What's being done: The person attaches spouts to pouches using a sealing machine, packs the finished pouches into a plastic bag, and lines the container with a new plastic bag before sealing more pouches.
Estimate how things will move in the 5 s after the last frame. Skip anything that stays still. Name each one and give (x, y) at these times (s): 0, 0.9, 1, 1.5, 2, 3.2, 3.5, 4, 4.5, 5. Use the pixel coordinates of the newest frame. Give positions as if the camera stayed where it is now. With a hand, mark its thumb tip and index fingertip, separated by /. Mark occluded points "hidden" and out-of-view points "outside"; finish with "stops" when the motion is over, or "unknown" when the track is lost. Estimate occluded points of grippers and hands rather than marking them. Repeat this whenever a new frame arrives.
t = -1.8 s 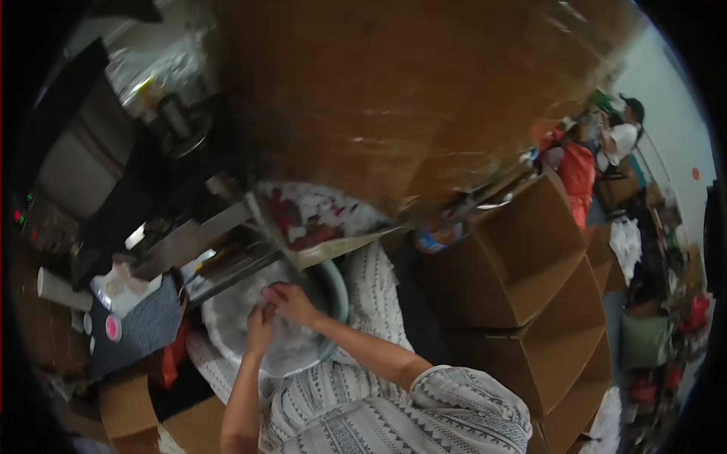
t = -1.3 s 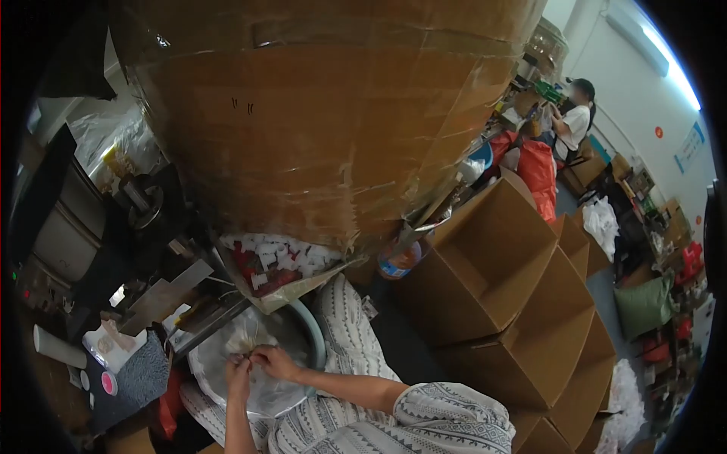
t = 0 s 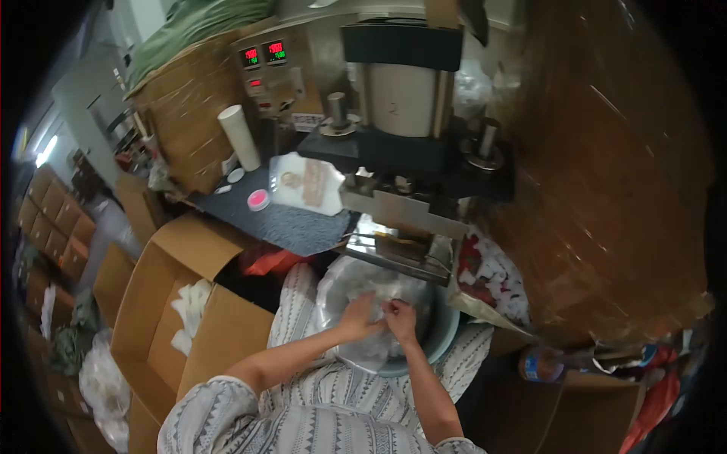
filled clear plastic bag: (369, 309) (322, 337) (269, 352) (108, 398) hidden hidden hidden hidden hidden hidden
clear plastic liner bag: hidden hidden hidden (325, 301) (325, 301) (300, 287) (300, 297) (317, 294) (317, 297) (335, 302)
left hand: (383, 315)/(374, 303) (366, 279)/(351, 276) (281, 277)/(275, 273) unknown
right hand: (382, 304)/(384, 309) (376, 326)/(357, 329) (348, 334)/(328, 340) (343, 336)/(329, 346) (387, 378)/(386, 364) (380, 365)/(382, 349) (378, 355)/(383, 349) (316, 303)/(316, 303) (324, 309)/(329, 311) (427, 303)/(423, 305)

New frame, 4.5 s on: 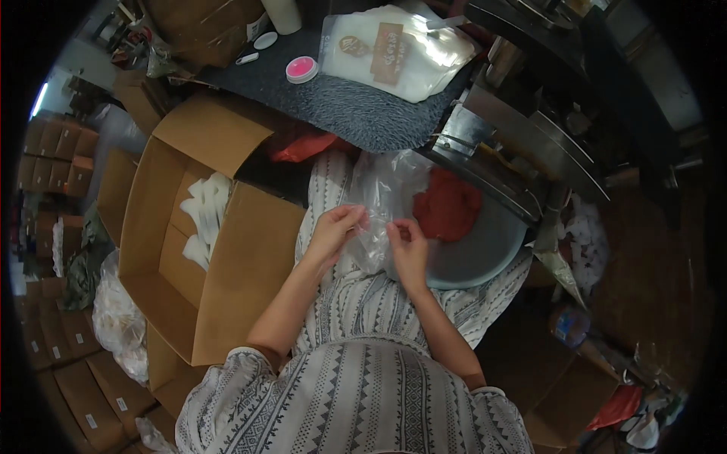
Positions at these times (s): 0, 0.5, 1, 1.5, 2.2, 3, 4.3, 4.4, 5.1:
clear plastic liner bag: (381, 210) (400, 215) (434, 238) (420, 240) (437, 229) (446, 226) stops
left hand: (358, 207)/(364, 211) (304, 181)/(309, 187) (360, 185)/(365, 191) (333, 229)/(327, 200) (375, 213)/(371, 207) (388, 159)/(386, 147) (367, 129)/(380, 124) (396, 62)/(396, 50) (442, 18)/outside
right hand: (386, 224)/(390, 225) (499, 235)/(494, 236) (395, 250)/(399, 238) (431, 273)/(436, 255) (467, 275)/(476, 263) (525, 211)/(534, 199) (439, 243)/(446, 234) (437, 247)/(443, 238) (430, 266)/(434, 258)

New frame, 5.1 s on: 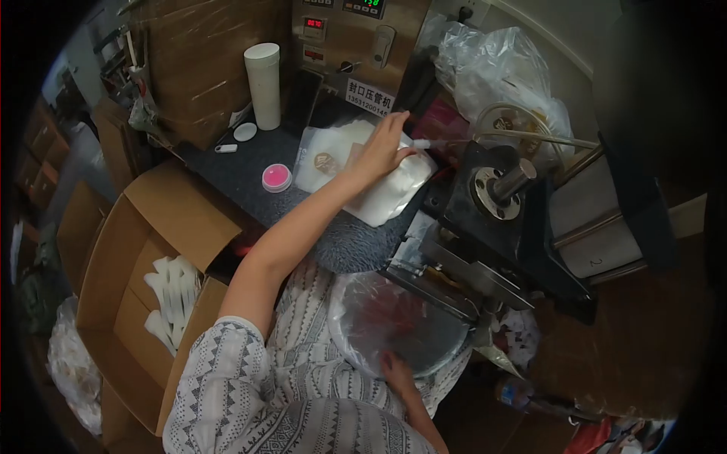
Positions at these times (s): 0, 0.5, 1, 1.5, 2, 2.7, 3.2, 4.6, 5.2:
clear plastic liner bag: (395, 323) (440, 352) stops
stack of printed pouches: (366, 170) (369, 178) (365, 182) (358, 195) (365, 216) stops
clear pouch with gold label: hidden hidden hidden hidden (356, 238) (415, 322) (433, 323) (425, 335) hidden
clear pouch with gold label: hidden hidden hidden hidden hidden hidden hidden (381, 299) (429, 321)
left hand: (409, 145)/(404, 111) (348, 157)/(337, 131) (335, 180)/(314, 145) (372, 212)/(368, 181) (353, 282)/(357, 254) (389, 326)/(398, 321) (433, 304)/(429, 310) (372, 310)/(377, 303) (434, 304)/(430, 308)
right hand: (381, 359)/(384, 351) (354, 240)/(370, 218) (363, 223)/(374, 202) (480, 338)/(491, 325) (505, 339)/(508, 329) (459, 340)/(467, 325) (479, 332)/(491, 316) (464, 332)/(468, 320) (492, 326)/(495, 314)

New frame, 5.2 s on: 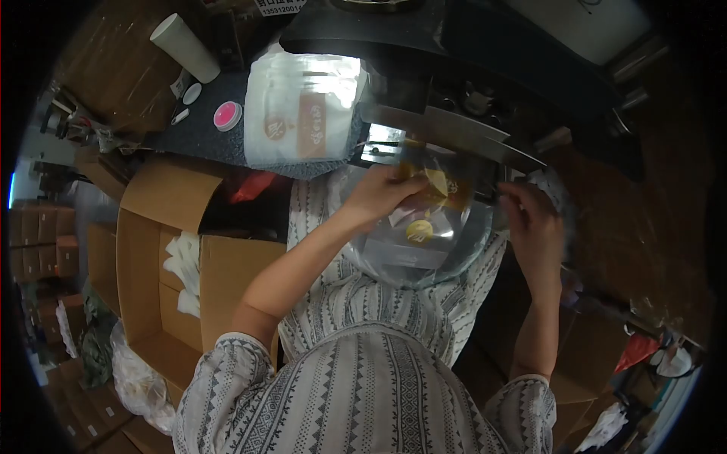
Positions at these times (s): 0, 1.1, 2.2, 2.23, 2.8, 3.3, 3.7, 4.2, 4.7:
clear pouch with gold label: hidden (412, 226) (417, 209) (417, 209) hidden hidden hidden hidden hidden
clear pouch with gold label: hidden hidden (317, 173) (318, 172) (399, 220) (423, 204) (423, 204) hidden hidden
clear pouch with gold label: hidden hidden hidden hidden hidden hidden (303, 162) (415, 230) (423, 204)
white plastic spout: hidden (438, 169) (416, 212) (416, 212) hidden hidden hidden hidden hidden
white plastic spout: hidden hidden hidden hidden hidden hidden (478, 198) (437, 165) (426, 188)
left hand: (424, 183)/(424, 190) (410, 216)/(404, 223) (322, 190)/(321, 182) (323, 192)/(323, 184) (391, 228)/(389, 224) (385, 161)/(375, 152) (310, 185)/(311, 177) (409, 206)/(408, 206) (324, 174)/(312, 137)
right hand: (505, 200)/(506, 183) (464, 200)/(466, 179) (526, 218)/(527, 211) (527, 219)/(528, 211) (440, 216)/(452, 200) (530, 203)/(536, 186) (482, 207)/(486, 186) (462, 207)/(466, 177) (534, 217)/(540, 207)

